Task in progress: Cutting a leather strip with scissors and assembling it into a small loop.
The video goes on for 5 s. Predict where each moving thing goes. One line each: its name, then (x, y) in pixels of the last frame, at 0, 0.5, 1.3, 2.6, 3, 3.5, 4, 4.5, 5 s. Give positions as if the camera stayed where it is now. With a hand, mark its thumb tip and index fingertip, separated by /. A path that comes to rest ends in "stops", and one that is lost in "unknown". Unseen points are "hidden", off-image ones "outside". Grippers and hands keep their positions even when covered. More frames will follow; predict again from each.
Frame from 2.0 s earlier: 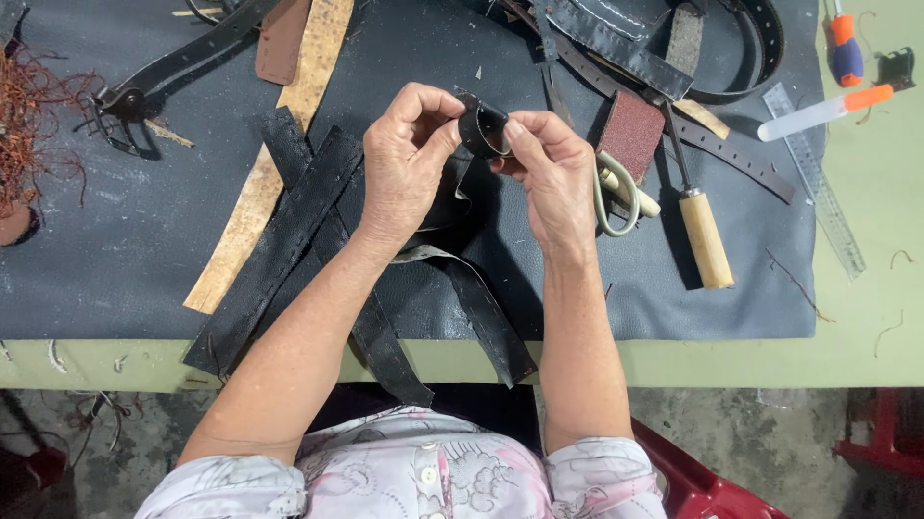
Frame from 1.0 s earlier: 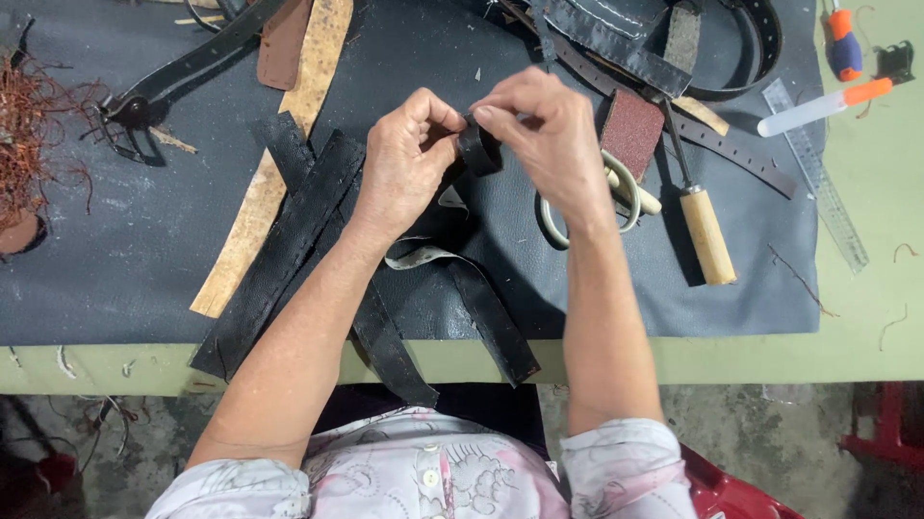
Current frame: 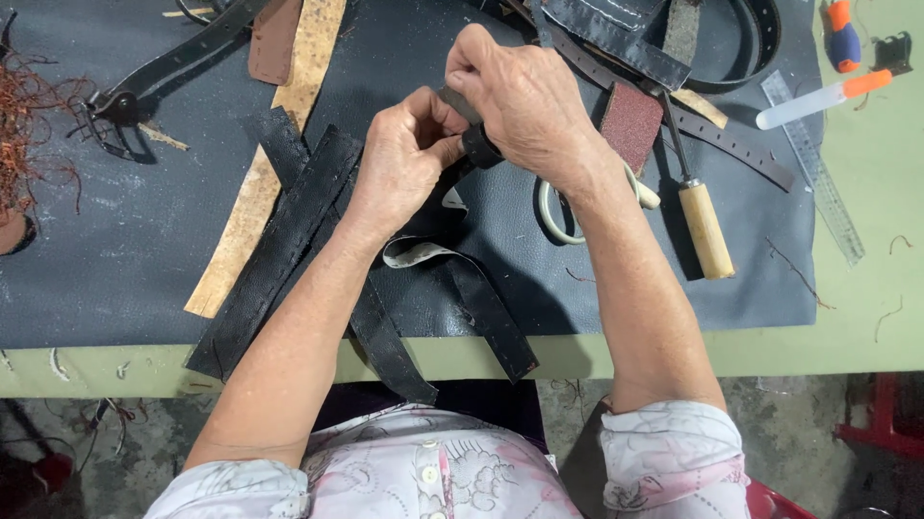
short black leather loop strip: (475, 137) (472, 126) (465, 105) (462, 104) (467, 102) (488, 131) (481, 122) (469, 112) (499, 152)
left hand: (476, 142)/(454, 140) (471, 136)/(452, 127) (469, 118)/(461, 106) (464, 119)/(457, 126) (462, 114)/(456, 112) (483, 148)/(485, 137) (473, 134)/(475, 128) (462, 127)/(464, 121) (485, 169)/(493, 160)
right hand: (459, 72)/(468, 77) (457, 69)/(456, 60) (476, 120)/(478, 86) (473, 128)/(478, 129) (472, 136)/(483, 111) (504, 126)/(495, 123) (510, 111)/(500, 103) (474, 131)/(489, 98) (498, 127)/(494, 132)

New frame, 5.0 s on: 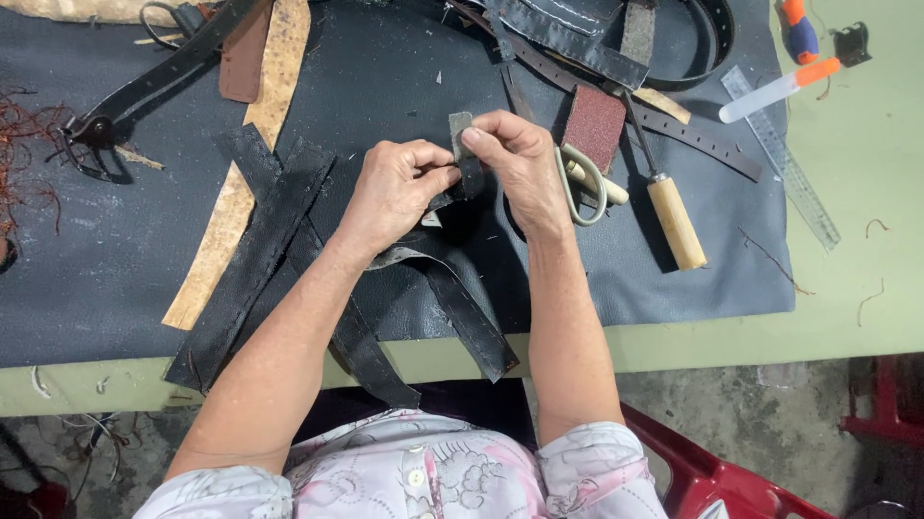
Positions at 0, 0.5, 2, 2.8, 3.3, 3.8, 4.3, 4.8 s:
short black leather loop strip: (466, 156) (463, 155) (457, 148) (475, 168) (470, 171) (463, 156) (443, 127) (452, 131)
left hand: (455, 173)/(462, 164) (448, 174)/(458, 166) (451, 147)/(450, 134) (469, 184)/(468, 165) (462, 193)/(465, 178) (458, 169)/(454, 162) (431, 127)/(430, 124) (433, 132)/(428, 124)
right hand: (462, 131)/(459, 137) (459, 129)/(460, 134) (467, 136)/(451, 116) (471, 142)/(473, 146) (460, 134)/(460, 138) (461, 133)/(458, 133) (476, 142)/(455, 132) (457, 135)/(486, 101)

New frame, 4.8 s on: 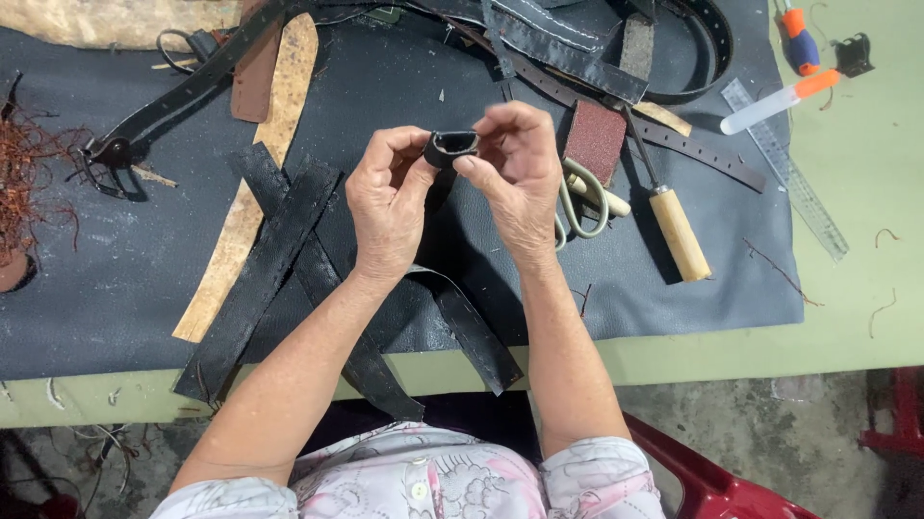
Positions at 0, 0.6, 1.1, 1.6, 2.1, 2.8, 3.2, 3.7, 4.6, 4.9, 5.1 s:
left hand: (433, 148)/(429, 141) (445, 155)/(439, 153) (437, 152)/(434, 137) (419, 144)/(428, 129) (419, 140)/(433, 131) (415, 136)/(422, 122) (439, 145)/(439, 132) (446, 151)/(446, 137) (450, 153)/(442, 133) (441, 149)/(438, 131) (432, 147)/(445, 135)
right hand: (456, 151)/(485, 118) (465, 159)/(470, 125) (457, 161)/(480, 117) (432, 175)/(448, 177) (429, 176)/(442, 180) (432, 171)/(441, 175) (470, 148)/(476, 150) (469, 147)/(481, 134) (479, 139)/(485, 113) (493, 135)/(480, 117) (477, 144)/(476, 123)

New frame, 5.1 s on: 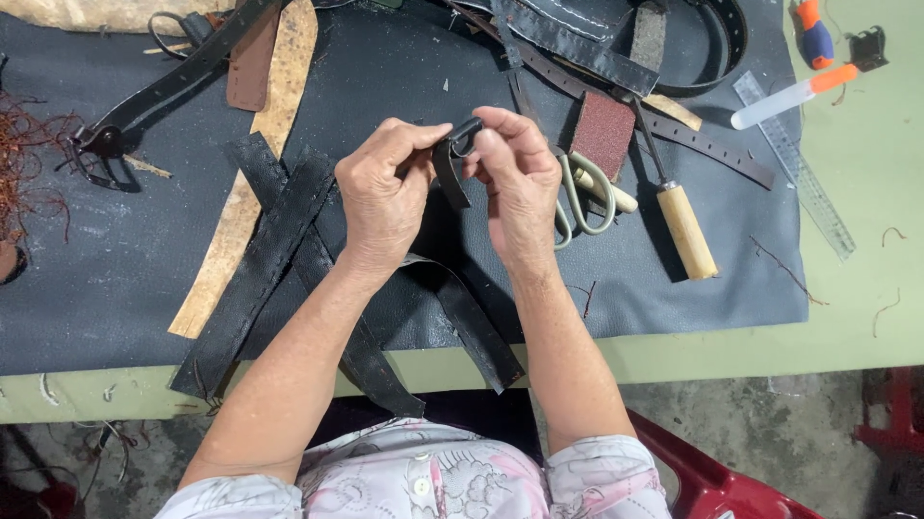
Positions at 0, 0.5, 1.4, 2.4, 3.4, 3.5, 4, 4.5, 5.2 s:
short black leather loop strip: (452, 148) (459, 157) (451, 141) (441, 135) stops
left hand: (437, 138)/(451, 127) (435, 144)/(458, 135) (453, 142)/(449, 127) (439, 142)/(434, 136) (441, 130)/(432, 118) (439, 131)/(431, 120) (438, 131)/(429, 122) (438, 133)/(432, 120) (444, 136)/(436, 138)
right hand: (484, 136)/(482, 113) (480, 143)/(479, 134) (484, 138)/(483, 131) (461, 156)/(466, 137) (453, 154)/(470, 157) (455, 153)/(472, 156) (449, 154)/(465, 153) (442, 162)/(448, 161) (444, 157)/(453, 166)

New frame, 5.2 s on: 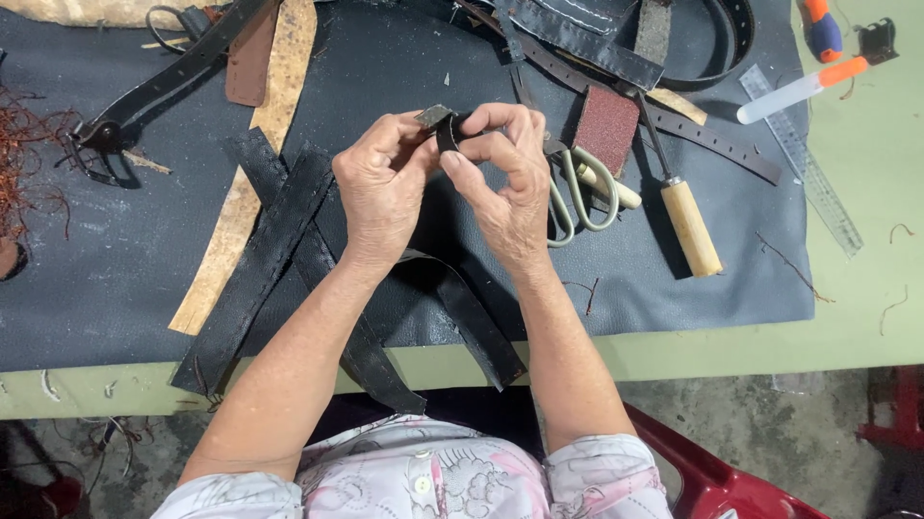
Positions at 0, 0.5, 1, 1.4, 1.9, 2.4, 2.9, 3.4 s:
short black leather loop strip: (446, 131) (447, 134) (458, 136) (459, 136) (466, 136) (475, 145) (480, 146) (472, 139)
left hand: (445, 131)/(437, 134) (431, 132)/(430, 120) (439, 131)/(440, 127) (439, 138)/(424, 124) (441, 136)/(450, 141) (455, 139)/(468, 145) (455, 144)/(469, 153) (463, 158)/(465, 155)
right hand: (444, 153)/(453, 162) (452, 160)/(463, 173) (458, 155)/(463, 182) (468, 152)/(463, 177) (476, 148)/(473, 176) (481, 144)/(479, 172) (488, 142)/(485, 168) (473, 138)/(470, 161)

